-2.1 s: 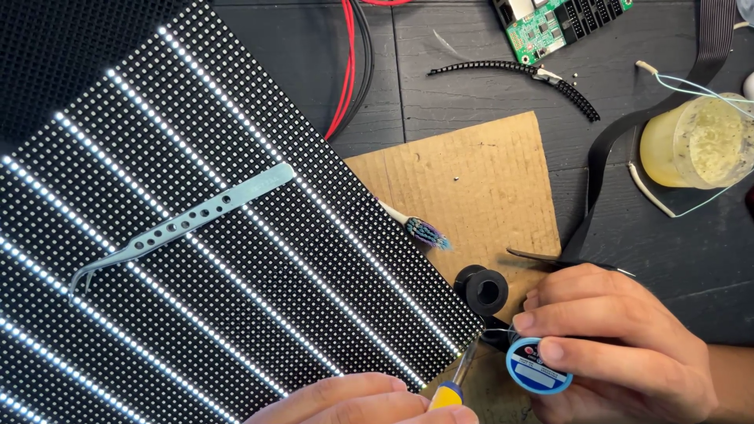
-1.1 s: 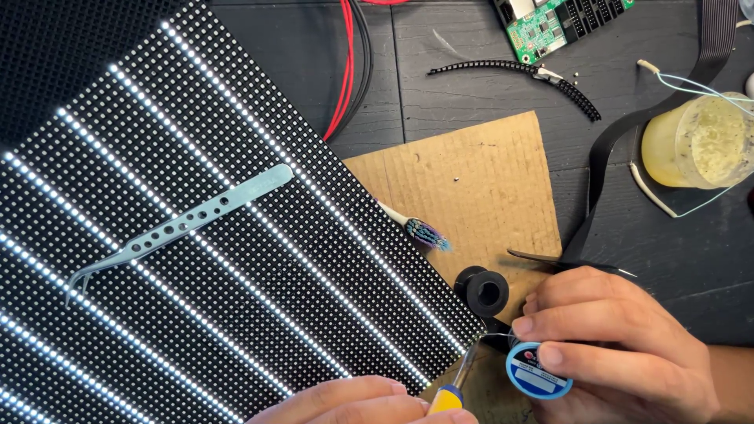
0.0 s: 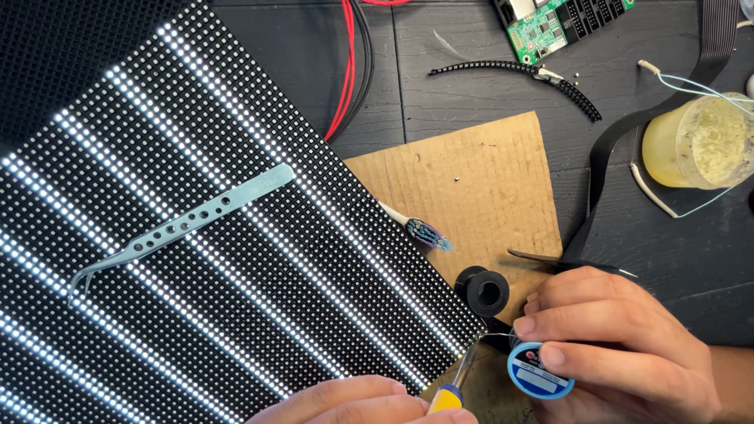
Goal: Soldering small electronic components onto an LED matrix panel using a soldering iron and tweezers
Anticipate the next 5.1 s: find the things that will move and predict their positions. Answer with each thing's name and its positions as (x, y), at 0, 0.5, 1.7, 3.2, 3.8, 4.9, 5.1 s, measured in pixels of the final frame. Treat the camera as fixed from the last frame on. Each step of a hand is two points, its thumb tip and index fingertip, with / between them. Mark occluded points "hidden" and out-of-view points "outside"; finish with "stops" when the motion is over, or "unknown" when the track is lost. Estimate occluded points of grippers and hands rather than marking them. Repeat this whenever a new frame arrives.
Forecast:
left hand: outside/(449, 410) outside/(443, 405) outside/(451, 410) outside/(449, 410) outside/(448, 411) outside/(437, 420) outside/(431, 421)

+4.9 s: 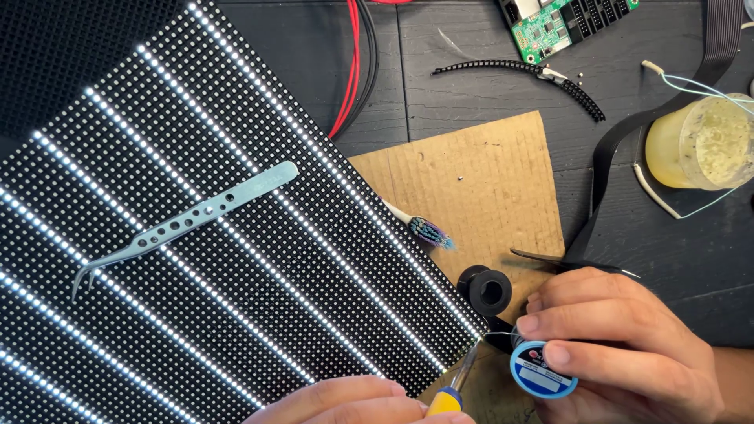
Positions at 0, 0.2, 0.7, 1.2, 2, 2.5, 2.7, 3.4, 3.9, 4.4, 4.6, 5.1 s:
blue spool of solder wire: (543, 366) (541, 366) (546, 366) (612, 237) (570, 188) (578, 180) stops
black curved tweezers: (570, 263) (570, 263) (570, 263) (570, 263) hidden hidden hidden hidden hidden hidden hidden (622, 349)
right hand: (537, 379)/(553, 349) (540, 380)/(552, 351) (538, 381)/(557, 351) (634, 306)/(665, 267) (533, 205)/(545, 155) unknown

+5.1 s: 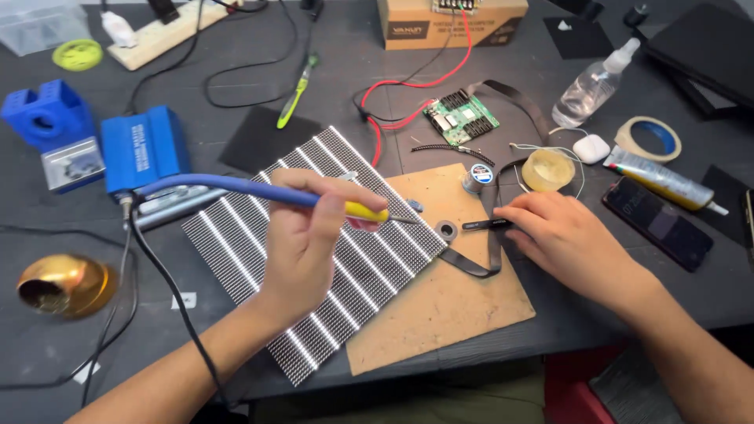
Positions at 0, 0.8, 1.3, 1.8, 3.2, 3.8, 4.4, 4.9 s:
soldering iron with blue and yellow handle: (312, 200) (375, 214) (385, 225) (389, 219) (399, 212) (403, 230) stops
black curved tweezers: (492, 224) (510, 227) (497, 230) (497, 221) (488, 225) (487, 228) (488, 229) (485, 224)
left hand: (336, 193)/(333, 192) (390, 212)/(390, 206) (393, 230)/(391, 221) (393, 222)/(393, 216) (394, 214)/(394, 220) (404, 226)/(416, 223) (406, 232)/(416, 225) (403, 224)/(417, 223)
right hand: (512, 237)/(499, 214) (504, 237)/(513, 215) (478, 223)/(482, 220) (478, 221)/(488, 214) (467, 224)/(477, 220) stops

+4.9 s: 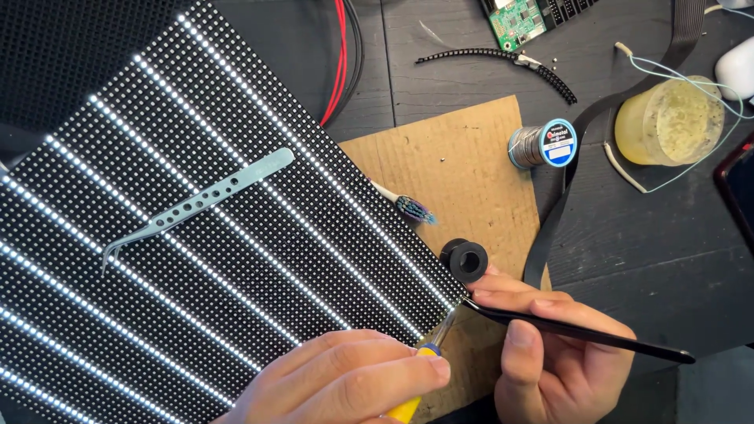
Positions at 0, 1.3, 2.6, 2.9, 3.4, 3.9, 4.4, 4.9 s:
soldering iron with blue and yellow handle: (405, 406) (417, 390) (419, 385) (417, 384) stops
left hand: (406, 396)/(435, 364) (411, 390)/(442, 356) (413, 383)/(443, 350) stops

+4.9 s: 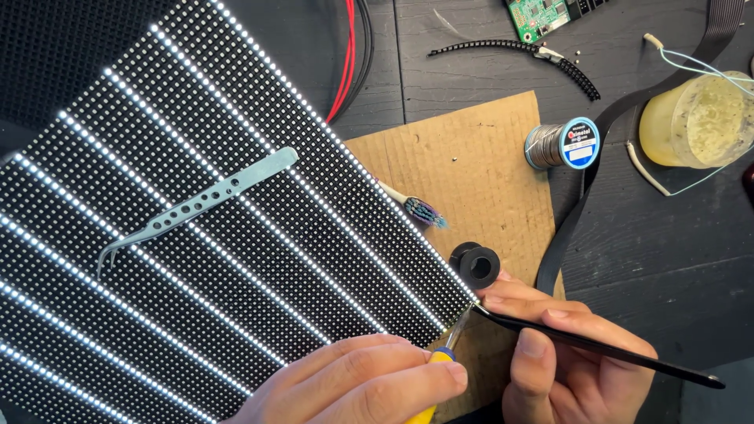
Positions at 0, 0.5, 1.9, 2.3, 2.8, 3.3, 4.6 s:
soldering iron with blue and yellow handle: (424, 410) (425, 412) (421, 419) outside stops
left hand: (424, 407)/(452, 371) (423, 407)/(455, 372) (422, 419)/(449, 381) outside/(441, 384) (420, 416)/(435, 394) (431, 416)/(423, 417) (427, 412)/(436, 393)

